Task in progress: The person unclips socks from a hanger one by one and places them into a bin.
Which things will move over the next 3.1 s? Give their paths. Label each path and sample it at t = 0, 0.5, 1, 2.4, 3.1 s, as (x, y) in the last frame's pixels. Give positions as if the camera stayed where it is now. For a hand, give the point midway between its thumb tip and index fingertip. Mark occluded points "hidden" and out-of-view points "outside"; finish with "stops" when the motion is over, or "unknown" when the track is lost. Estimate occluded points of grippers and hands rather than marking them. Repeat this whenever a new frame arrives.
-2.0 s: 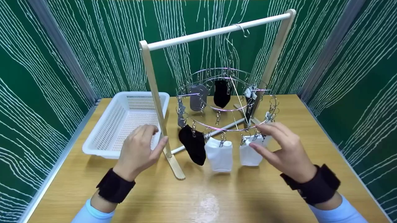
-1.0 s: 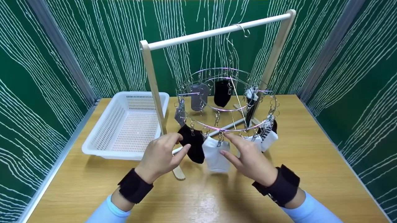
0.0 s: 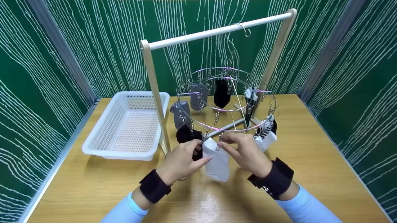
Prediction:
white sock: (216, 160) (216, 160) (213, 158) (190, 153) (149, 137)
left hand: (216, 151) (224, 155) (226, 159) (199, 152) (160, 135)

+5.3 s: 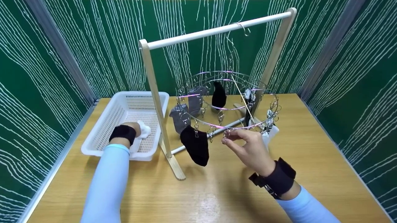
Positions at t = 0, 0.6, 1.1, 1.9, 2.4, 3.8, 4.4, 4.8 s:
left hand: (147, 130) (142, 126) (144, 104) (152, 92) (164, 102) (214, 122) (205, 121) (201, 117)
right hand: (232, 137) (232, 137) (231, 136) (231, 137) (231, 137) (232, 139) (256, 127) (266, 121)

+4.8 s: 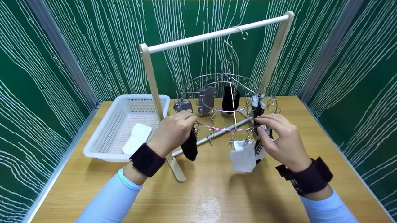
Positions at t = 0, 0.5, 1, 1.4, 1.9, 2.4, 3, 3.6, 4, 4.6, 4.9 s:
white sock: (243, 156) (243, 156) (243, 156) (243, 156) (243, 156) (243, 156) (224, 157) stops
left hand: (201, 120) (198, 115) (213, 122) (213, 122) (210, 120) (210, 120) (210, 120) (210, 119) (205, 124) (220, 149) (229, 155)
right hand: (265, 123) (260, 128) (254, 129) (251, 130) (251, 131) (240, 141) (234, 138) stops

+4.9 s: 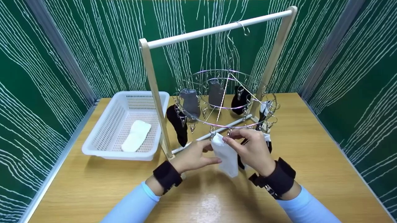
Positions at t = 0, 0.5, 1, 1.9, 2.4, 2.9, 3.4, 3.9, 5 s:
white sock: (225, 155) (224, 155) (222, 157) (213, 163) (198, 158) (182, 148) (156, 138) (141, 119) (146, 126)
left hand: (229, 152) (231, 152) (229, 155) (218, 164) (202, 159) (189, 149) (161, 132) (145, 113) (153, 117)

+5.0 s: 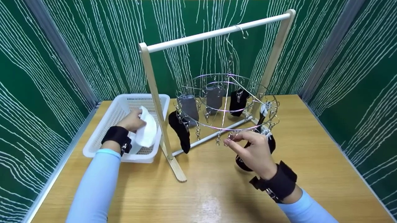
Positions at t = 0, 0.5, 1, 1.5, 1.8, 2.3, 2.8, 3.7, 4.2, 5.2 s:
white sock: (146, 128) (141, 135) (142, 137) (136, 139) stops
left hand: (153, 119) (145, 132) (142, 137) (145, 123) (147, 113) (147, 105) (153, 102) (196, 120) (217, 126) (204, 119)
right hand: (235, 140) (235, 139) (236, 139) (237, 138) (237, 138) (236, 138) (237, 138) (235, 141) (235, 141) (250, 135)

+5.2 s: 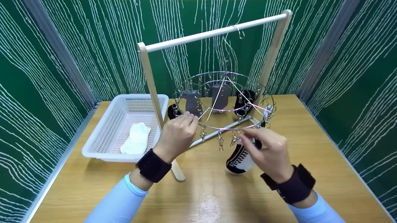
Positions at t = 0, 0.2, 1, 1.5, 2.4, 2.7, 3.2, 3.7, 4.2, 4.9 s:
left hand: (203, 118) (200, 117) (190, 110) (214, 121) (208, 120) (209, 121) (208, 120) (209, 121) (207, 126) (223, 153)
right hand: (248, 133) (257, 125) (260, 126) (255, 127) (238, 142) (233, 139) (231, 135) (227, 138) stops

